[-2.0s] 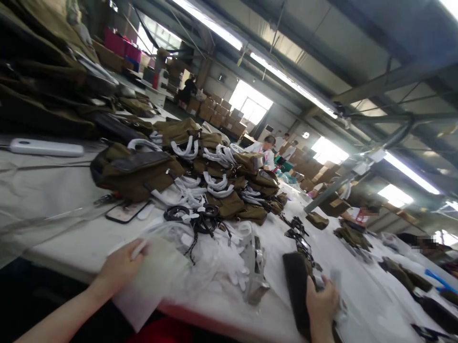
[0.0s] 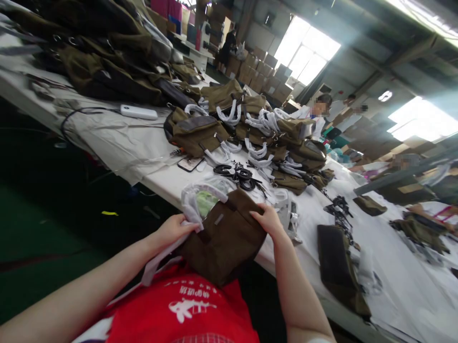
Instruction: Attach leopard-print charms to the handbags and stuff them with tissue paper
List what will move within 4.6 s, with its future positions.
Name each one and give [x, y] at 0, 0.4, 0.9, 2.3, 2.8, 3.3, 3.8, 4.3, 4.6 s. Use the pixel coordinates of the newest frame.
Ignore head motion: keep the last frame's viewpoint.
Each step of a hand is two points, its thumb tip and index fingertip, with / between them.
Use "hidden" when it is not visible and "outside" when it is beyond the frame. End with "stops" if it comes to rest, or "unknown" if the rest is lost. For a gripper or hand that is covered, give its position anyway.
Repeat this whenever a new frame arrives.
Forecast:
olive handbag with wrapped handles: [223, 236] [223, 252] [238, 255] [236, 260] [241, 278] [240, 272] [237, 266] [240, 267] [240, 265]
white tissue paper sheet: [163, 255] [173, 226] [200, 215] [169, 263] [180, 291] [183, 280] [174, 281] [176, 279] [177, 278]
left hand: [199, 223]/[196, 223] [213, 229]/[210, 233] [224, 216]/[218, 218] [228, 238]/[226, 238] [243, 268]/[243, 275] [245, 254]/[238, 265] [245, 249]/[234, 258] [246, 247]/[232, 254] [246, 245]/[232, 253]
right hand: [253, 212]/[253, 208] [257, 269]/[253, 259] [257, 248]/[252, 247] [223, 256]/[217, 253] [245, 255]/[242, 261] [240, 255]/[235, 257] [240, 257]/[236, 252] [240, 260]/[233, 259] [241, 256]/[236, 255]

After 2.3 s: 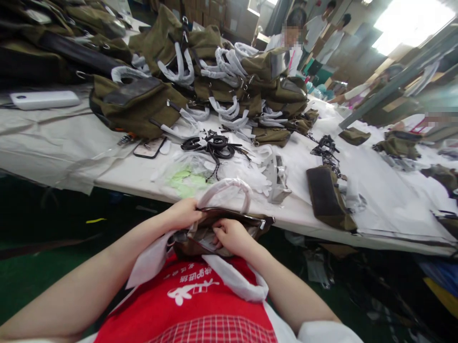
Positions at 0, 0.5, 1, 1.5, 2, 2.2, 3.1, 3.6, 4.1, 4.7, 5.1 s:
olive handbag with wrapped handles: [220, 234] [229, 252] [230, 245] [223, 241] [224, 241] [224, 239] [222, 235] [224, 232] [221, 236] [215, 236] [216, 232]
white tissue paper sheet: [152, 259] [168, 281] [169, 271] [157, 276] [159, 274] [159, 273] [157, 266] [159, 264] [165, 271] [165, 276] [166, 254]
small light green tag: hidden hidden hidden hidden hidden hidden hidden hidden hidden [197, 180] [198, 203]
left hand: [212, 214]/[213, 214] [232, 238]/[235, 243] [230, 225]/[227, 236] [229, 221]/[223, 231] [229, 219]/[219, 228] [229, 216]/[219, 227] [219, 220]/[214, 223] [208, 214]/[211, 217] [207, 224]/[209, 224] [204, 228]/[206, 224] [203, 212]/[206, 213]
right hand: [214, 230]/[209, 230] [237, 222]/[236, 228] [233, 223]/[229, 226] [233, 225]/[229, 222] [232, 228]/[226, 230] [232, 225]/[227, 225] [224, 226]/[222, 229] [216, 230]/[213, 227] [190, 191]/[190, 193] [198, 178]/[198, 178] [198, 201]/[197, 202]

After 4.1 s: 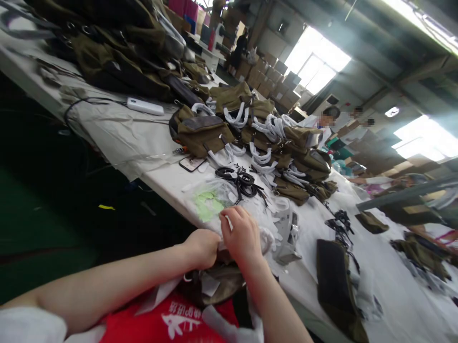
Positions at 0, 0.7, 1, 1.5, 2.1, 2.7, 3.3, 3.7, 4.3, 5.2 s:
olive handbag with wrapped handles: [225, 276] [218, 274] [221, 269] [226, 270] [229, 274] [226, 269] [236, 272] [241, 276] [241, 278] [240, 282]
white tissue paper sheet: [162, 292] [156, 297] [168, 272] [168, 275] [175, 273] [165, 282] [193, 241] [201, 234] [211, 236] [215, 242]
small light green tag: hidden [219, 207] [219, 231] hidden hidden hidden hidden hidden hidden hidden
left hand: [217, 257]/[216, 257] [211, 260]/[212, 256] [217, 242]/[217, 244] [228, 244]/[224, 246] [236, 253]/[229, 256] [233, 249]/[223, 251] [217, 269]/[225, 268] [226, 255]/[221, 260] [226, 257]/[225, 262] [230, 265]/[227, 270]
right hand: [222, 219]/[219, 220] [221, 206]/[221, 206] [223, 231]/[221, 231] [226, 257]/[219, 256] [230, 261]/[227, 259] [213, 270]/[211, 267] [225, 263]/[220, 268] [235, 257]/[229, 259] [249, 253]/[248, 262] [273, 262]/[272, 262]

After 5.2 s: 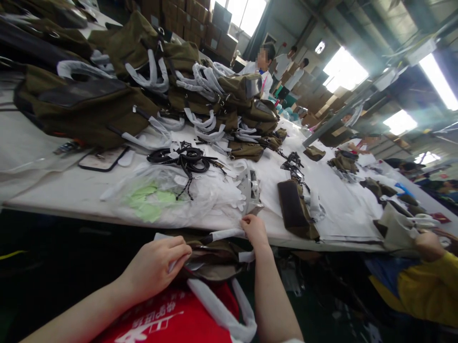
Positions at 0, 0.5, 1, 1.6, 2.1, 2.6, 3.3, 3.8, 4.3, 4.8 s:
olive handbag with wrapped handles: [212, 257] [205, 254] [204, 246] [203, 249] [209, 245] [191, 248] [165, 253] [169, 253] [169, 255] [179, 253]
white tissue paper sheet: [163, 240] [144, 250] [144, 241] [103, 328] [137, 294] [104, 300] [49, 316] [28, 288] [57, 306] [76, 304]
left hand: [188, 254]/[190, 258] [167, 251]/[169, 257] [169, 233]/[170, 234] [181, 246]/[188, 209] [197, 248]/[197, 229] [160, 246]/[163, 247] [135, 230]/[144, 203] [125, 230]/[127, 236] [129, 222]/[139, 217] [150, 239]/[145, 241]
right hand: [242, 222]/[242, 222] [245, 224]/[242, 220] [263, 220]/[260, 220] [242, 228]/[234, 229] [220, 216]/[218, 217] [221, 231]/[217, 235] [186, 226]/[182, 230] [194, 220]/[191, 215] [171, 238]/[169, 245] [163, 258]/[155, 268]

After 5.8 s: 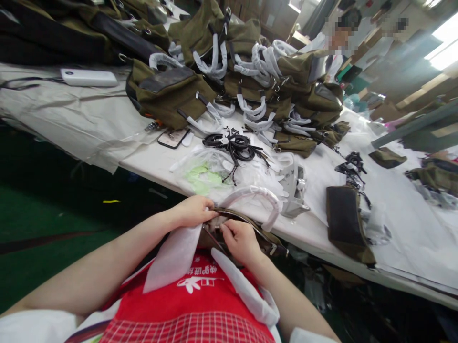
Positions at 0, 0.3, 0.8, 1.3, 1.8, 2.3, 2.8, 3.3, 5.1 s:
olive handbag with wrapped handles: [233, 236] [233, 238] [234, 235] [235, 234] [236, 233] [234, 228] [237, 228] [237, 230] [226, 233]
white tissue paper sheet: [174, 257] [174, 228] [177, 245] [182, 241] [181, 241] [178, 235] [180, 205] [177, 235] [172, 192]
coiled black strap: [215, 141] [215, 141] [215, 141] [215, 141] [215, 141] [215, 141] [215, 141] [215, 141] [213, 166]
left hand: [218, 214]/[210, 218] [222, 224]/[225, 219] [221, 209]/[223, 212] [221, 205]/[222, 211] [218, 210]/[223, 211] [218, 209]/[220, 209] [216, 205]/[217, 210] [219, 203]/[217, 207] [208, 185]/[213, 188]
right hand: [222, 226]/[221, 238] [230, 217]/[226, 229] [233, 210]/[232, 226] [228, 214]/[227, 232] [225, 211]/[223, 222] [223, 215]/[221, 227] [226, 210]/[221, 218] [227, 213]/[221, 208] [224, 217]/[221, 222]

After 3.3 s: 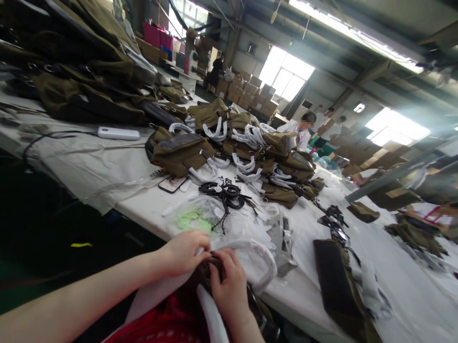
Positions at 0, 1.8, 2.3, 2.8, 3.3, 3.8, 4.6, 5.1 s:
olive handbag with wrapped handles: [223, 288] [211, 292] [217, 294] [215, 288] [215, 290] [213, 288] [212, 294] [216, 296]
white tissue paper sheet: [159, 293] [163, 240] [162, 275] [158, 275] [156, 281] [160, 277] [155, 291] [183, 249]
coiled black strap: [210, 189] [207, 214] [205, 215] [203, 218] [199, 224] stops
left hand: [208, 254]/[206, 259] [199, 233]/[204, 236] [211, 240]/[213, 238] [207, 243]/[214, 242] [214, 249]/[207, 255] [216, 239]/[212, 242] [208, 263]/[207, 265] [208, 263]/[213, 263]
right hand: [214, 266]/[209, 259] [211, 271]/[207, 277] [216, 263]/[211, 269] [210, 257]/[206, 264] [209, 256]/[205, 265] [218, 261]/[221, 257] [213, 264]/[213, 264] [222, 258]/[221, 258]

